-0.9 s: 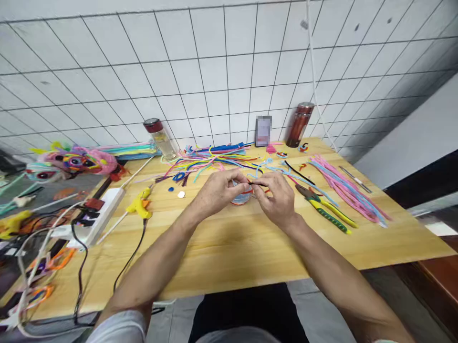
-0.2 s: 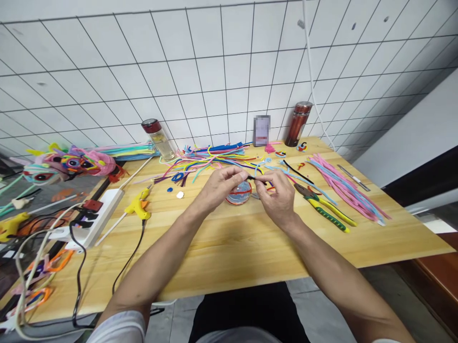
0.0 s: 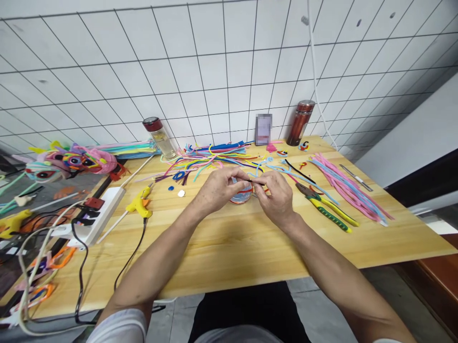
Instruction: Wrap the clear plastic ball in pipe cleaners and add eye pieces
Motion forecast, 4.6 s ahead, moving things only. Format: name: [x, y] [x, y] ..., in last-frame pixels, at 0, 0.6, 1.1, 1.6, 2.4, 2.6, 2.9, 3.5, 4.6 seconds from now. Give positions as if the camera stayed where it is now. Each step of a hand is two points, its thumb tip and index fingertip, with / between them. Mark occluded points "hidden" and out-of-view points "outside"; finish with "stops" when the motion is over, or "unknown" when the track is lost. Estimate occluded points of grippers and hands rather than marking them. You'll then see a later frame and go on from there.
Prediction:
short black pipe cleaner: [252, 181] [255, 178] [253, 180] [251, 180] [252, 175] [246, 176] [234, 166] [228, 155] [229, 155]
left hand: [247, 184]/[248, 183] [257, 176]/[249, 179] [251, 185]/[249, 183] [244, 182]/[243, 186] [252, 180]/[249, 177] [243, 179]/[243, 173] [232, 167]/[232, 170] [226, 151]/[225, 156] [228, 152]/[226, 160]
right hand: [256, 181]/[251, 182] [259, 181]/[255, 180] [258, 180]/[254, 182] [261, 179]/[259, 174] [258, 178]/[256, 179] [254, 177]/[249, 179] [240, 167]/[237, 170] [236, 157]/[231, 158] [236, 158]/[233, 163]

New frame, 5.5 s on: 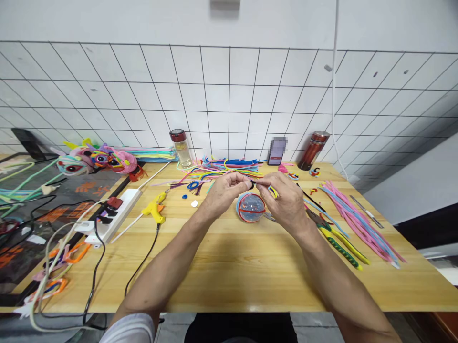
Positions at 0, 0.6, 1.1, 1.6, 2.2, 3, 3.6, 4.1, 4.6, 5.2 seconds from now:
left hand: [255, 183]/[249, 187] [250, 176]/[246, 180] [247, 177]/[244, 182] [252, 182]/[252, 187] [254, 181]/[251, 188] [251, 180]/[247, 188] [254, 181]/[251, 187] [249, 184]/[245, 185] unknown
right hand: [260, 184]/[254, 185] [254, 187]/[248, 180] [251, 189]/[243, 178] [261, 182]/[257, 182] [259, 184]/[253, 184] [251, 186]/[253, 182] [256, 184]/[255, 183] [256, 183]/[250, 180] [255, 181]/[247, 176] [255, 179]/[251, 177]

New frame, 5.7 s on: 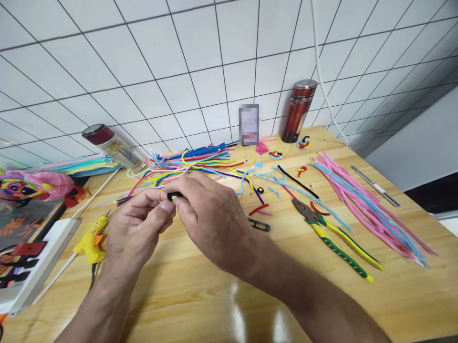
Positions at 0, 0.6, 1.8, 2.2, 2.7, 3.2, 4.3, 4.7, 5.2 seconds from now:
short black pipe cleaner: [174, 195] hidden [158, 210] [158, 209] [153, 212] [149, 216] [145, 227] [138, 217] [144, 220]
left hand: [173, 201]/[168, 204] [170, 199]/[165, 210] [151, 211]/[156, 216] [151, 211]/[155, 218] [138, 203]/[154, 216] [124, 218]/[154, 216] [110, 231]/[150, 215] [115, 233]/[141, 221] [126, 231]/[140, 228]
right hand: [181, 195]/[166, 197] [170, 199]/[167, 202] [159, 212]/[160, 209] [164, 208]/[159, 211] [150, 214]/[160, 203] [142, 219]/[156, 206] [126, 235]/[157, 207] [129, 218]/[154, 202] [154, 216]/[153, 220]

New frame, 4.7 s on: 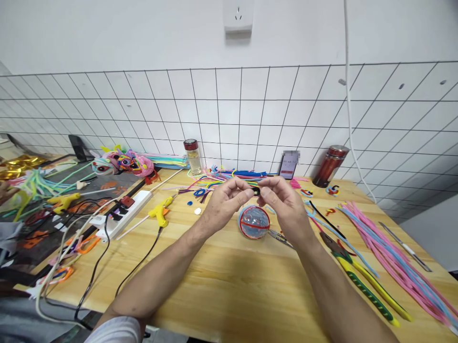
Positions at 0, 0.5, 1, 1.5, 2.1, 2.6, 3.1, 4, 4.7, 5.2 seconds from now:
right hand: [259, 188]/[258, 187] [257, 194]/[254, 197] [258, 191]/[253, 190] [259, 192]/[253, 188] [257, 193]/[255, 187] [257, 193]/[255, 191] [254, 195]/[256, 195] [257, 192]/[259, 187] stops

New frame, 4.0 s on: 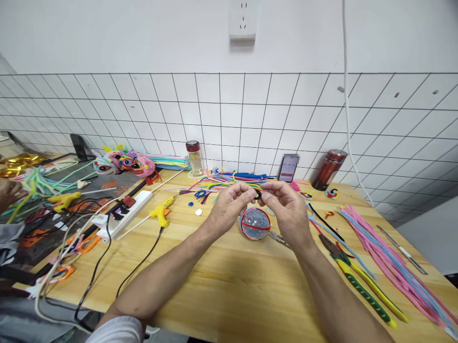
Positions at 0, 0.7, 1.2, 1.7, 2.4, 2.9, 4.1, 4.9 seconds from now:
right hand: [260, 193]/[262, 189] [259, 194]/[258, 190] [263, 195]/[261, 188] [261, 195]/[259, 190] [260, 194]/[259, 192] [258, 196]/[261, 196] stops

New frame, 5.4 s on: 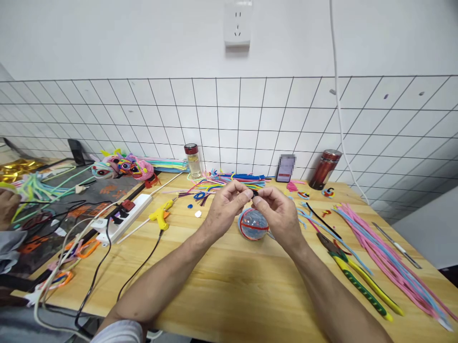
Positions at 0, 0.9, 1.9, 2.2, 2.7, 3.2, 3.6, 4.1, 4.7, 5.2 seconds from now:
short black pipe cleaner: [255, 194] [258, 196] [257, 195] [254, 196] [254, 194] [256, 197] [233, 181] [222, 220] stops
left hand: [253, 190]/[245, 197] [262, 198]/[253, 201] [252, 191]/[252, 197] [256, 194]/[251, 198] [255, 191]/[248, 196] [257, 198]/[250, 200] [230, 183]/[229, 185] [216, 220]/[221, 218] [215, 212]/[219, 209] [222, 220]/[223, 219]
right hand: [253, 197]/[255, 199] [259, 193]/[261, 199] [258, 192]/[258, 193] [256, 194]/[255, 194] [256, 193]/[255, 191] [255, 198]/[255, 194] [297, 217]/[297, 210] [303, 228]/[301, 225] stops

